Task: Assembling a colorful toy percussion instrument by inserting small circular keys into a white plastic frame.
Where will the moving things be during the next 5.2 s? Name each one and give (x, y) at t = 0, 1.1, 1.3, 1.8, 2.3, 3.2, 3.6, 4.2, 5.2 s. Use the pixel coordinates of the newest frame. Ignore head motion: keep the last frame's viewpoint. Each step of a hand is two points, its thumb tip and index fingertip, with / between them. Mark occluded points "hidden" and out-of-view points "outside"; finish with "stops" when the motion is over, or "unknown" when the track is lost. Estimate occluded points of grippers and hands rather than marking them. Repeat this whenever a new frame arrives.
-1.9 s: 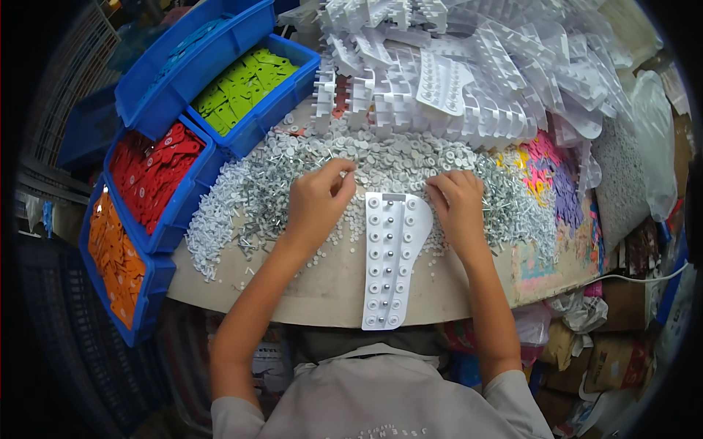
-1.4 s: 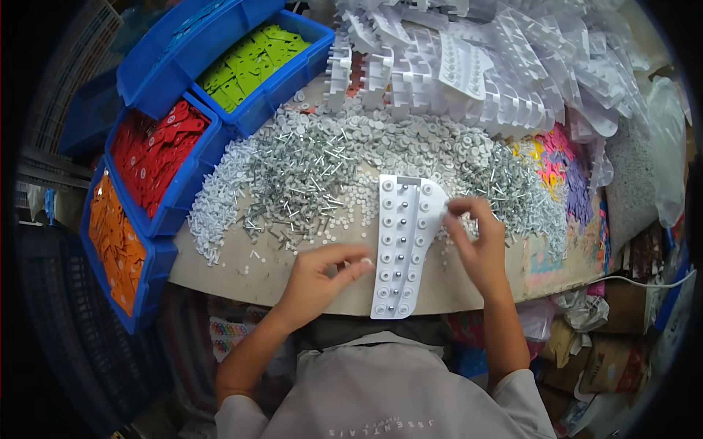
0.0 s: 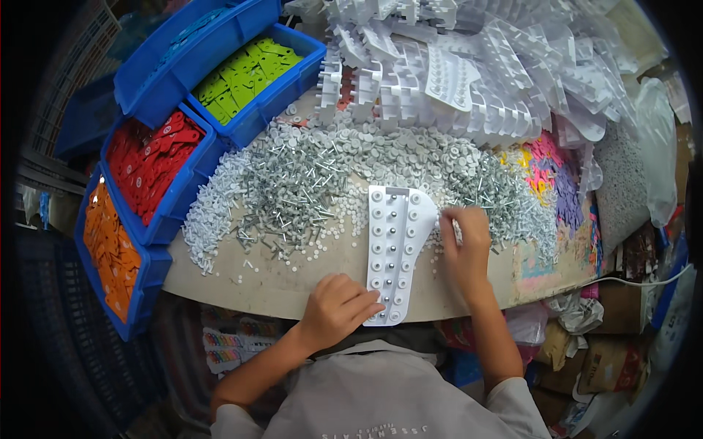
orange xylophone key: hidden hidden hidden hidden hidden hidden hidden (113, 264) (317, 237)
red xylophone key: hidden hidden hidden hidden hidden hidden (193, 141) (346, 221) (401, 221)
small white washer: (442, 214) (402, 314) (395, 318) stops
small white washer: hidden (364, 184) (371, 275) (378, 316) stops
left hand: (375, 303)/(375, 295) (364, 194)/(361, 191) (358, 281)/(361, 275) (377, 319)/(376, 314) (361, 313)/(360, 311) (307, 278)/(299, 272) (148, 249)/(138, 240) (122, 247)/(124, 247) (314, 237)/(311, 221)
right hand: (444, 225)/(446, 221) (413, 315)/(413, 312) (403, 323)/(403, 318) (401, 318)/(404, 314) (431, 297)/(435, 295) (207, 130)/(204, 121) (197, 142)/(202, 140) (342, 238)/(337, 180) (411, 222)/(416, 218)

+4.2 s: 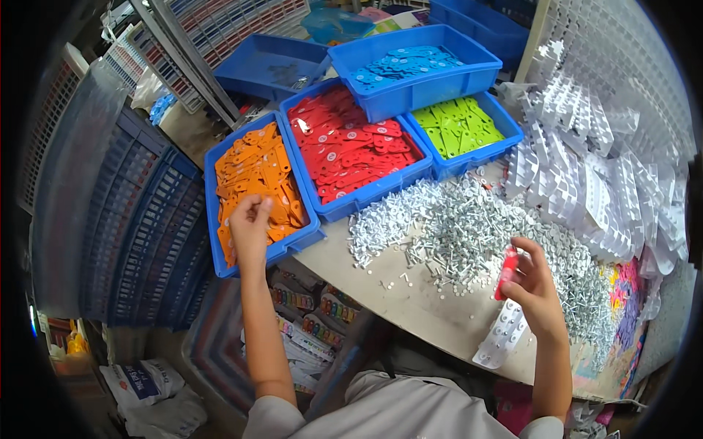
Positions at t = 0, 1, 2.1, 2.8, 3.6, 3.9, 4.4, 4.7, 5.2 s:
orange xylophone key: (261, 209) (478, 277) (529, 272) (539, 272) stops
red xylophone key: (506, 273) (528, 290) (522, 285) hidden hidden (524, 285) stops
blue xylophone key: hidden hidden hidden hidden hidden (378, 56) (410, 52) (505, 226) (506, 280)
green xylophone key: hidden hidden hidden hidden hidden (459, 137) (561, 291) (550, 318) (522, 307)
left hand: (271, 199)/(270, 200) (470, 277)/(469, 264) (523, 271)/(525, 255) (385, 86)/(378, 75) (395, 59)/(387, 70) (379, 44)/(370, 56) (405, 46)/(403, 59) (494, 208)/(488, 214) (490, 274)/(486, 275)
right hand: (501, 284)/(510, 242) (530, 293)/(536, 291) (516, 285)/(547, 263) (469, 200)/(472, 181) (442, 142)/(441, 141) (452, 139)/(455, 127) (548, 294)/(552, 281) (543, 320)/(549, 312) (518, 311)/(520, 308)

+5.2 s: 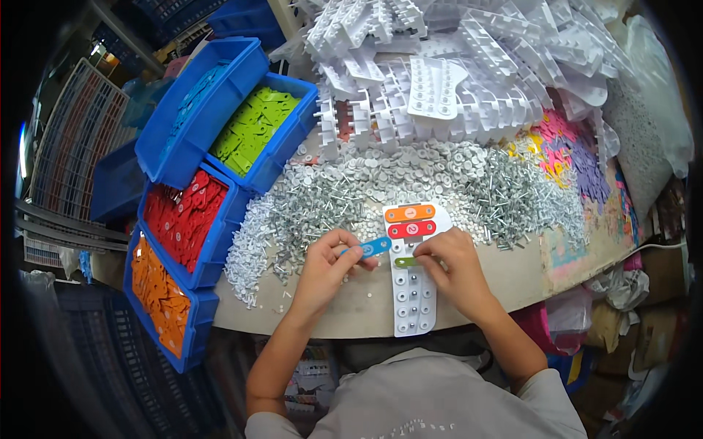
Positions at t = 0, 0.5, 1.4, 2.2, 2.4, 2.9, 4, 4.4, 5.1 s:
blue xylophone key: (368, 249) (410, 245) stops
salmon xylophone key: hidden hidden hidden (303, 160) (321, 189) (386, 261) (404, 283) (411, 282) (415, 276)
yellow xylophone key: hidden hidden hidden hidden hidden (514, 150) (477, 258) (469, 279) (425, 299)
left hand: (360, 246)/(357, 248) (399, 246)/(393, 245) (370, 211)/(370, 202) (286, 170)/(290, 162) (308, 194)/(311, 190) (385, 268)/(387, 259) (395, 290)/(397, 282) (410, 284)/(403, 282) (400, 293)/(390, 291)
right hand: (423, 260)/(422, 256) (418, 264)/(430, 244) (426, 261)/(444, 247) (503, 186)/(505, 181) (525, 154)/(522, 150) (515, 159)/(519, 155) (493, 245)/(492, 240) (483, 273)/(485, 272) (443, 308)/(447, 299)

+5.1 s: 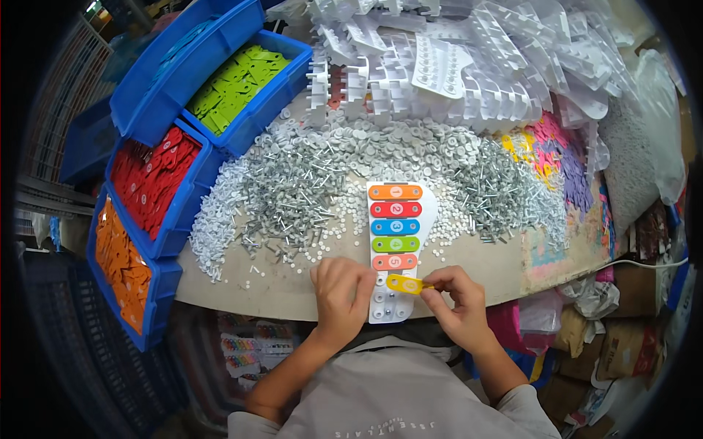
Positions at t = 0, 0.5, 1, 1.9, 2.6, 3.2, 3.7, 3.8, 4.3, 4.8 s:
yellow xylophone key: (408, 285) (400, 302) (394, 280) stops
pink xylophone key: hidden hidden hidden hidden (545, 153) (415, 286) (397, 293) stops
left hand: (377, 277)/(367, 273) (388, 307)/(387, 302) (379, 279)/(363, 251) (381, 325)/(363, 280) (385, 320)/(369, 275) (365, 287)/(351, 259) (379, 291)/(364, 257) (377, 291)/(361, 257) (328, 288)/(331, 283) (335, 281)/(338, 276)
right hand: (422, 296)/(427, 287) (412, 303)/(416, 289) (409, 283)/(417, 280) (539, 160)/(546, 163) (543, 155)/(547, 157) (432, 281)/(423, 273) (404, 291)/(418, 285) (402, 291)/(418, 285) (578, 198)/(582, 199) (583, 218)/(584, 220)

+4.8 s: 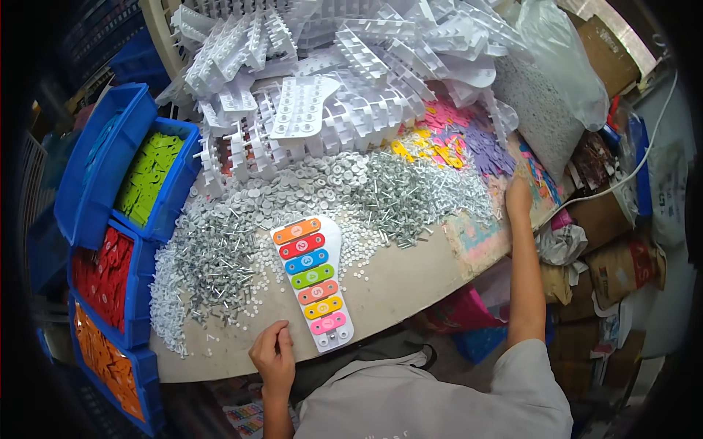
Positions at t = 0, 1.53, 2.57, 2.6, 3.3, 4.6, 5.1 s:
white plastic pin: hidden hidden (192, 324) (195, 325) (271, 241) (284, 235) (279, 238)
white plastic pin: hidden hidden (432, 227) (428, 227) (316, 225) stops
left hand: (281, 329)/(282, 325) (223, 340)/(221, 338) (192, 329)/(187, 327) (196, 329)/(191, 326) (274, 243)/(279, 240) (293, 225)/(284, 236) (218, 293)/(218, 287)
right hand: (510, 181)/(513, 182) (374, 308)/(382, 312) (437, 230)/(438, 229) (435, 230)/(437, 229) (330, 219)/(338, 225) (316, 221)/(333, 222) (456, 183)/(458, 177)

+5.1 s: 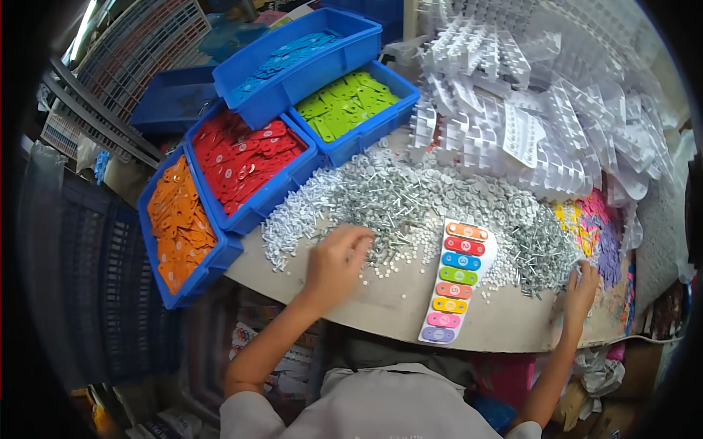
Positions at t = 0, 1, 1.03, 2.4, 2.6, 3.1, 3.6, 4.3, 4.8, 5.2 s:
white plastic pin: hidden (547, 271) (544, 272) (475, 248) stops
white plastic pin: hidden hidden hidden (326, 222) (334, 216) (438, 237) (443, 242) stops
left hand: (366, 238)/(368, 233) (334, 221)/(326, 224) (334, 222)/(326, 223) (324, 225)/(317, 223) (330, 220)/(326, 214) (436, 240)/(438, 239) (450, 237)/(438, 230) (436, 242)/(428, 228) (333, 213)/(332, 208) (334, 215)/(334, 207)
right hand: (579, 266)/(582, 262) (556, 284)/(552, 274) (552, 284)/(547, 276) (480, 246)/(493, 244) (478, 246)/(493, 241) (472, 243)/(483, 239) (470, 246)/(479, 241) (505, 248)/(512, 240) (572, 276)/(575, 268) (576, 274)/(579, 271)

